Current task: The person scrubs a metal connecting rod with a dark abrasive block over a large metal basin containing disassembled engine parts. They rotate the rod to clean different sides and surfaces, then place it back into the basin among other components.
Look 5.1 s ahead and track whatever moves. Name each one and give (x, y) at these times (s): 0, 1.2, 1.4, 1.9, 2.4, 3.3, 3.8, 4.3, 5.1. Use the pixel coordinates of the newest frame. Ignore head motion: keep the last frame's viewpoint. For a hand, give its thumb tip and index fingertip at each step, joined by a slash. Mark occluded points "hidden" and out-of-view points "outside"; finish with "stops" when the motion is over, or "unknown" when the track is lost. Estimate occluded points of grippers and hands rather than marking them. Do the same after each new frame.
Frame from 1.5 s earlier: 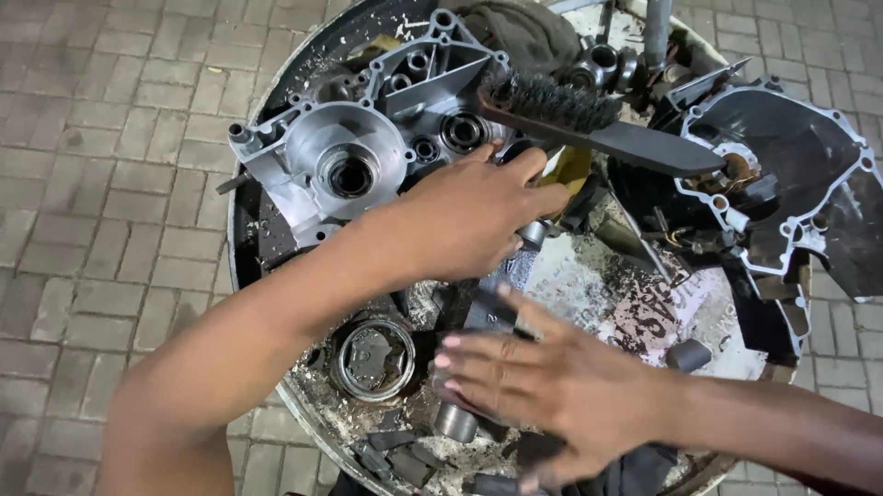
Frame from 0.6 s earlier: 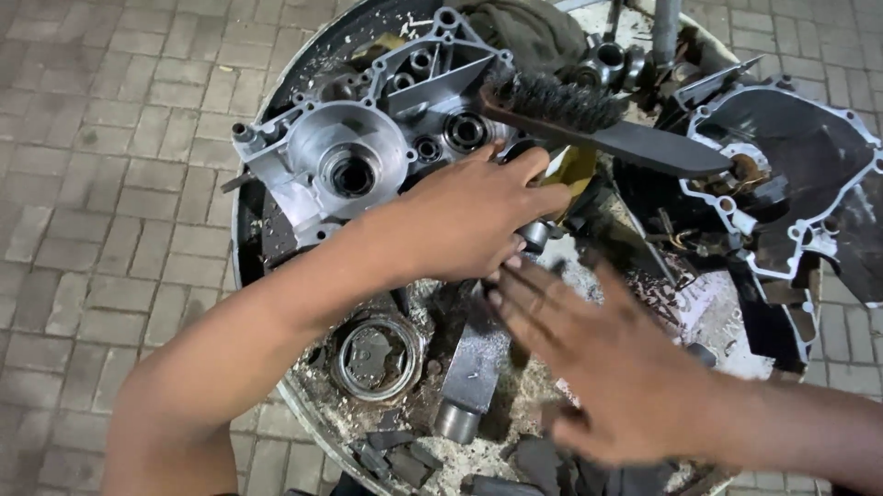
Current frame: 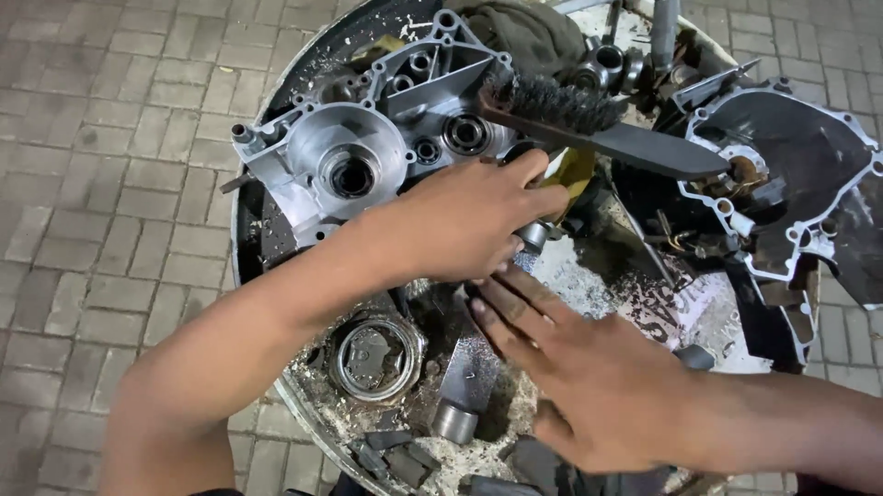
dark maroon sandpaper piece: (476, 298) (483, 295) (475, 369) (482, 299) (482, 301) (503, 304) (519, 315) (549, 292) (535, 319)
right hand: (528, 432)/(466, 314) (544, 445)/(475, 320) (563, 484)/(467, 369) (541, 449)/(484, 328) (553, 418)/(484, 338) (522, 318)/(524, 314) (535, 347)/(546, 318) (550, 319)/(545, 297) (538, 310)/(543, 303)

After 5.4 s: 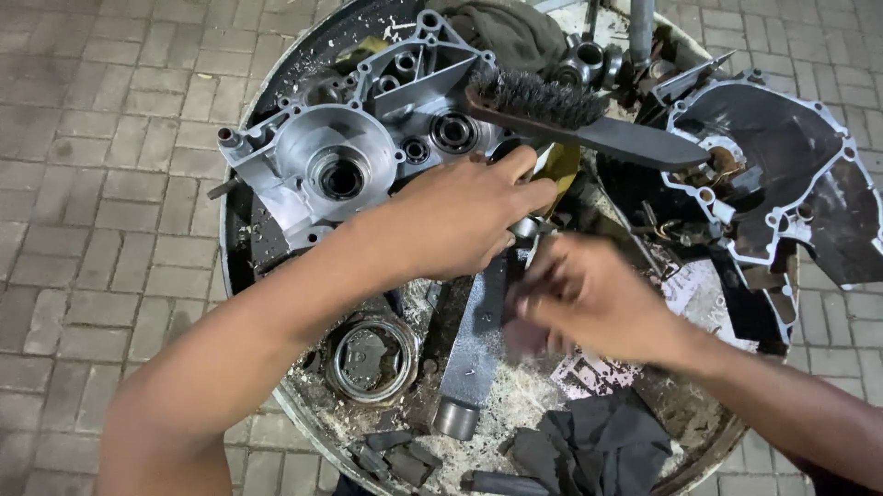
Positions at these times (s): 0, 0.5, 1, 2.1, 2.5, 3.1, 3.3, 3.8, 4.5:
dark maroon sandpaper piece: (526, 320) (532, 292) (535, 311) (512, 292) (503, 303) (494, 312) (493, 328) (501, 295) (485, 357)
left hand: (480, 235)/(555, 195) (474, 238)/(558, 196) (467, 229)/(559, 194) (493, 233)/(557, 203) (490, 235)/(555, 205) (499, 246)/(557, 206) (503, 247)/(557, 207) stops
right hand: (528, 302)/(530, 295) (532, 287)/(535, 282) (526, 302)/(526, 299) (535, 298)/(533, 298) (517, 313)/(537, 348) (505, 342)/(523, 363) (514, 339)/(534, 366) (492, 365)/(501, 375) (500, 400)/(509, 415)

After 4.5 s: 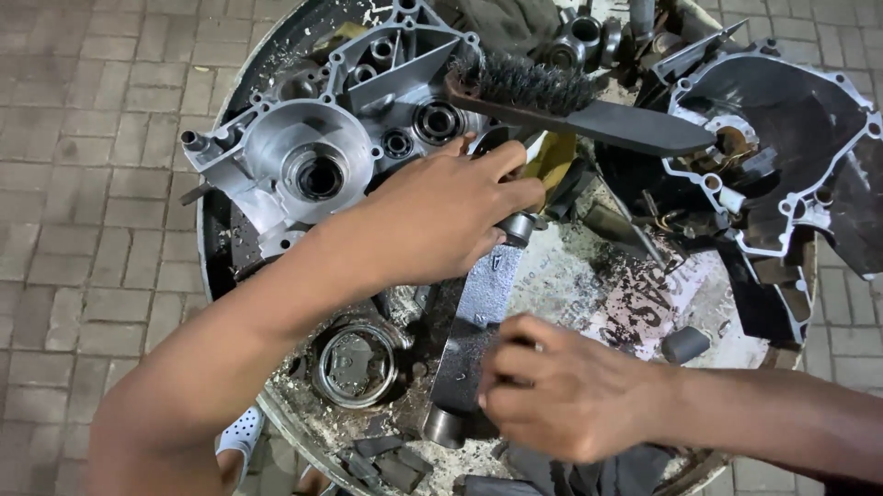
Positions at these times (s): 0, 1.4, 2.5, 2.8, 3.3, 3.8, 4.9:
flat metal rod with cylindrical ends: (476, 325) (476, 325) (488, 317) (495, 312) (498, 311) (513, 196) (496, 228)
dark maroon sandpaper piece: (475, 361) (484, 296) (545, 241) (536, 250) (540, 248) (563, 246) (517, 273)
left hand: (497, 246)/(545, 199) (507, 236)/(542, 197) (492, 217)/(549, 190) (494, 250)/(518, 221) (495, 417)/(468, 379) (481, 188)/(504, 84) (578, 123)/(554, 88)
right hand: (490, 406)/(499, 422) (500, 318)/(512, 346) (549, 261)/(549, 238) (540, 264)/(525, 241) (532, 259)/(535, 251) (554, 249)/(549, 234) (529, 289)/(519, 280)

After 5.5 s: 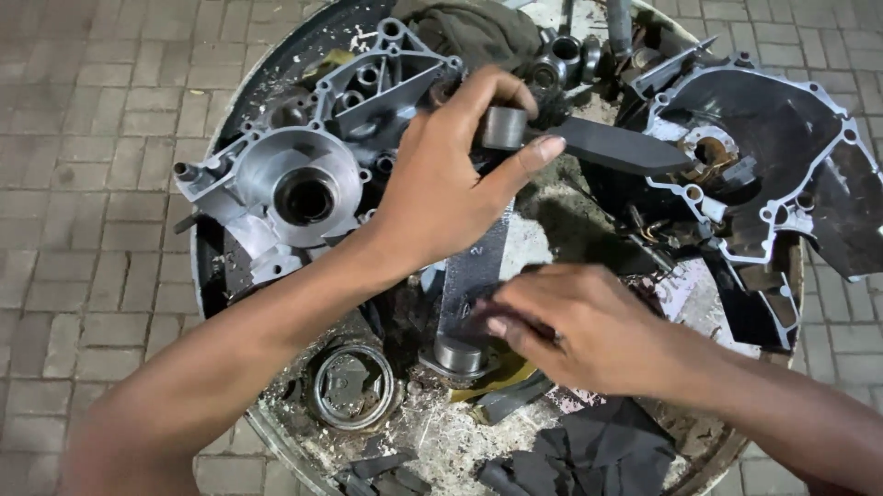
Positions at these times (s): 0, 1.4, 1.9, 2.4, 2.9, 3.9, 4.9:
flat metal rod with cylindrical ends: (479, 248) (481, 245) (511, 230) (499, 235) (487, 241) stops
dark maroon sandpaper piece: (494, 307) (492, 290) (487, 303) (490, 308) (495, 304) (505, 281) (510, 269)
left hand: (557, 144)/(530, 118) (554, 144)/(531, 121) (576, 132)/(545, 106) (571, 139)/(541, 118) (561, 141)/(534, 117) (552, 145)/(528, 122) (554, 147)/(530, 122)
right hand: (506, 314)/(503, 317) (515, 294)/(527, 316) (509, 311)/(521, 311) (515, 306)/(530, 327) (515, 297)/(527, 319) (518, 287)/(533, 311) (525, 273)/(545, 297)

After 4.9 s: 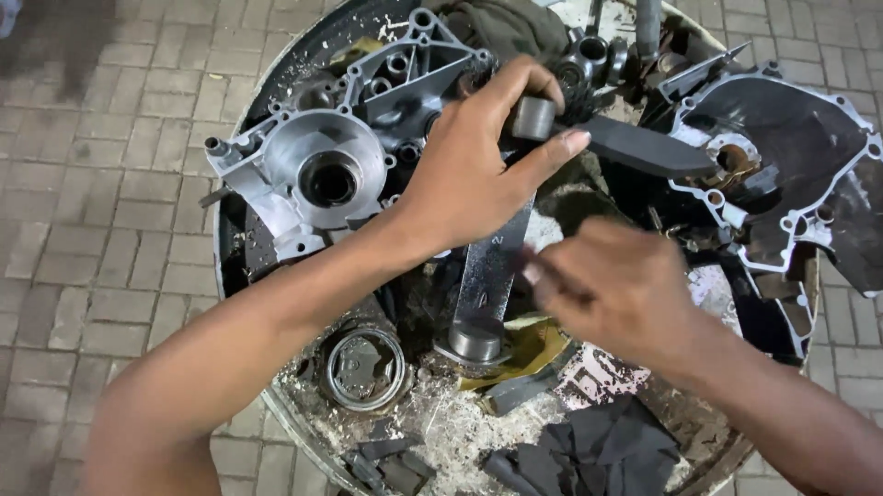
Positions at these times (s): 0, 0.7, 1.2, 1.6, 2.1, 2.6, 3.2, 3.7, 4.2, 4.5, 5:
dark maroon sandpaper piece: (526, 262) (536, 257) (526, 257) (502, 287) (501, 284) (535, 255) (511, 274) (511, 277) (516, 281) (520, 286) (516, 294)
right hand: (541, 266)/(559, 292) (513, 290)/(511, 299) (500, 297)/(508, 304) (499, 313)/(507, 320) (498, 309)/(510, 314) (556, 275)/(538, 262) (512, 305)/(521, 241) (506, 297)/(516, 236) (508, 299)/(522, 249) (511, 293)/(528, 259) (511, 298)/(526, 259)

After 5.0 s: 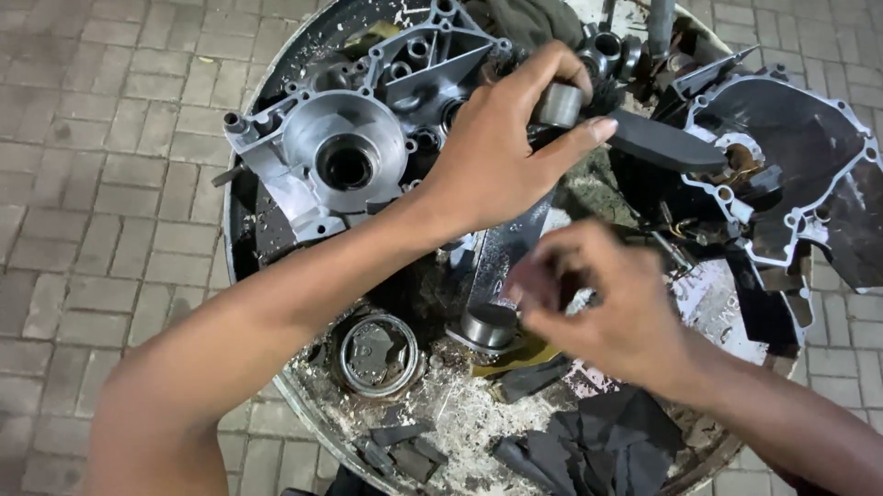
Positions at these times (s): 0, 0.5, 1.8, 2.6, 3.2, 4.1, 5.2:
dark maroon sandpaper piece: (534, 282) (528, 306) (521, 277) (520, 277) (532, 254) (524, 281) (533, 263)
right hand: (528, 286)/(545, 248) (528, 284)/(538, 267) (518, 297)/(546, 277) (517, 292)/(556, 302) (522, 280)/(563, 303) (515, 295)/(566, 312) (517, 286)/(527, 227)

